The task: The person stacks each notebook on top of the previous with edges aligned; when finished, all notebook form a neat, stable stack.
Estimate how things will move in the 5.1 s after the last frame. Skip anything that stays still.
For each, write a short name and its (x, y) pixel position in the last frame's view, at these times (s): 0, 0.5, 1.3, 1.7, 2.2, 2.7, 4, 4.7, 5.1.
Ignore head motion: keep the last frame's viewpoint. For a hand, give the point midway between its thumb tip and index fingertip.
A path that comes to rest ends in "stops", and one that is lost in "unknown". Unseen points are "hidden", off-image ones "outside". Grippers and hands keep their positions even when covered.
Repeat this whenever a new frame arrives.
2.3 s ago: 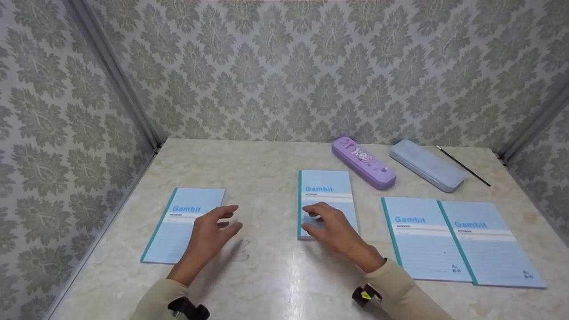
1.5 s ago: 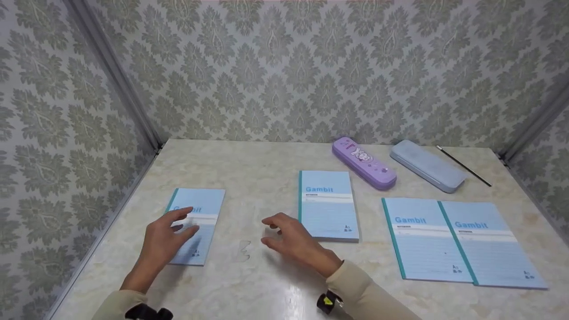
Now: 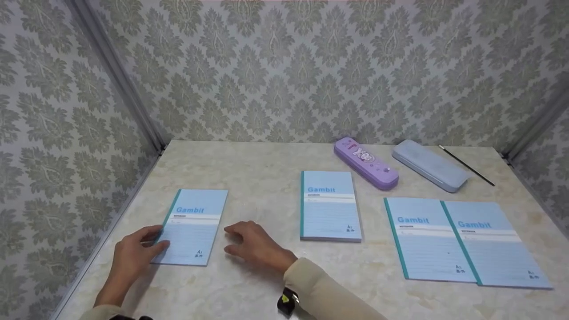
light blue Gambit notebook: (190, 226) (192, 225) (191, 230) (198, 225) (204, 225) (220, 216) (274, 196) (303, 193) (314, 192)
left hand: (161, 233) (160, 233) (158, 237) (165, 234) (171, 232) (188, 227) (240, 205) (269, 202) (281, 201)
right hand: (221, 237) (211, 246) (215, 242) (224, 229) (227, 230) (243, 226) (295, 211) (324, 209) (334, 208)

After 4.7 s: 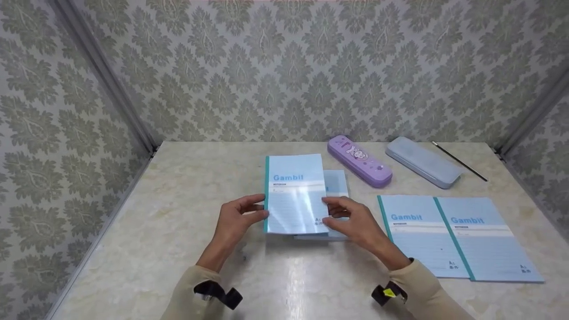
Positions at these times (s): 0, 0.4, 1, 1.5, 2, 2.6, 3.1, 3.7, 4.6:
light blue Gambit notebook: (296, 193) (307, 191) (318, 193) (322, 195) (323, 197) stops
left hand: (262, 203) (274, 202) (287, 202) (291, 205) (294, 206) (293, 209) (293, 216) (298, 227) (299, 212)
right hand: (318, 208) (328, 207) (338, 209) (342, 210) (345, 212) (345, 217) (343, 219) (343, 224) (349, 221)

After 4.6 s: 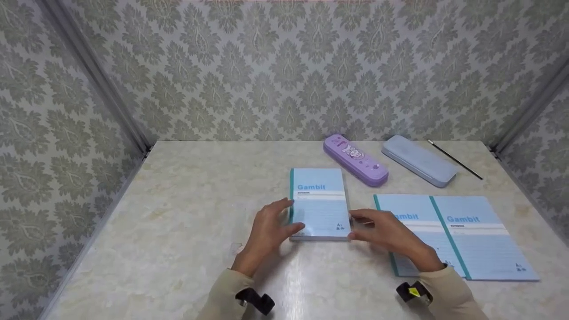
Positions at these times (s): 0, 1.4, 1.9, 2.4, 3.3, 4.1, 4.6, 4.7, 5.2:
light blue Gambit notebook: (417, 233) (417, 233) (416, 233) (412, 236) (402, 235) (403, 236) (401, 236) (401, 236) (406, 237)
left hand: (294, 212) (376, 233) (382, 240) (384, 243) (390, 233) (383, 239) (381, 241) (382, 241) (378, 236)
right hand: (344, 221) (422, 220) (424, 224) (419, 226) (411, 225) stops

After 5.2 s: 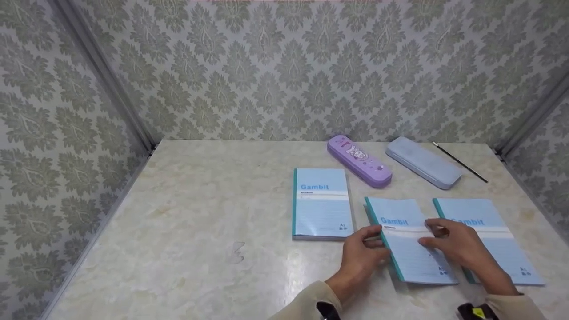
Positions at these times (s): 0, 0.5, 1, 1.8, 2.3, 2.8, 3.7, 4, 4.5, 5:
light blue Gambit notebook: (409, 239) (407, 236) (408, 233) (378, 214) (358, 204) (339, 199) (323, 196) stops
left hand: (381, 237) (378, 233) (374, 230) (343, 217) (322, 207) (304, 202) (289, 200) stops
right hand: (417, 229) (421, 224) (420, 222) (399, 208) (380, 199) (361, 194) (342, 194) (342, 197) stops

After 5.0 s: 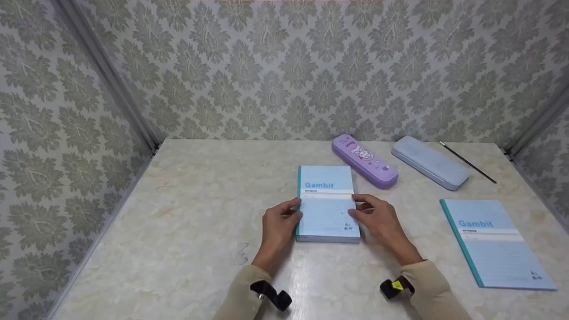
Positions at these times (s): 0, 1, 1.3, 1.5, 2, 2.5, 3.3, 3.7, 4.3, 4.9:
light blue Gambit notebook: (494, 242) (494, 242) (494, 242) (494, 242) (494, 242) (494, 242) (494, 242) (494, 242) (485, 242) (475, 242)
left hand: (295, 204) (295, 205) (296, 203) (302, 200) (338, 203) (371, 213) (407, 223) (426, 230) (438, 241) (444, 246)
right hand: (346, 202) (347, 204) (351, 204) (359, 201) (395, 194) (429, 199) (479, 211) (496, 226) unknown

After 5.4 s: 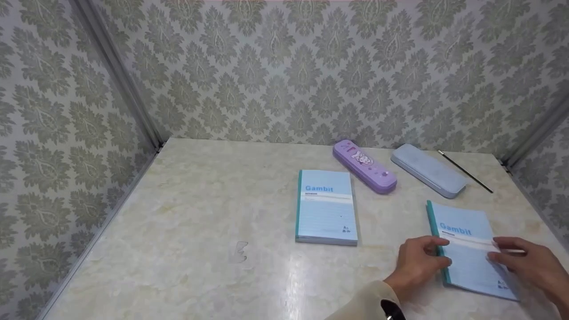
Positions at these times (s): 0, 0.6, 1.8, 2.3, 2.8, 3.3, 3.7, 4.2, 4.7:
light blue Gambit notebook: (469, 247) (460, 247) (437, 222) (400, 210) (366, 201) (341, 197) (329, 194) (326, 197) (326, 199)
left hand: (443, 251) (430, 243) (401, 224) (364, 213) (332, 203) (306, 201) (295, 200) (293, 203) (294, 205)
right hand: (486, 247) (479, 246) (459, 220) (423, 207) (390, 198) (363, 195) (350, 195) (347, 198) (346, 201)

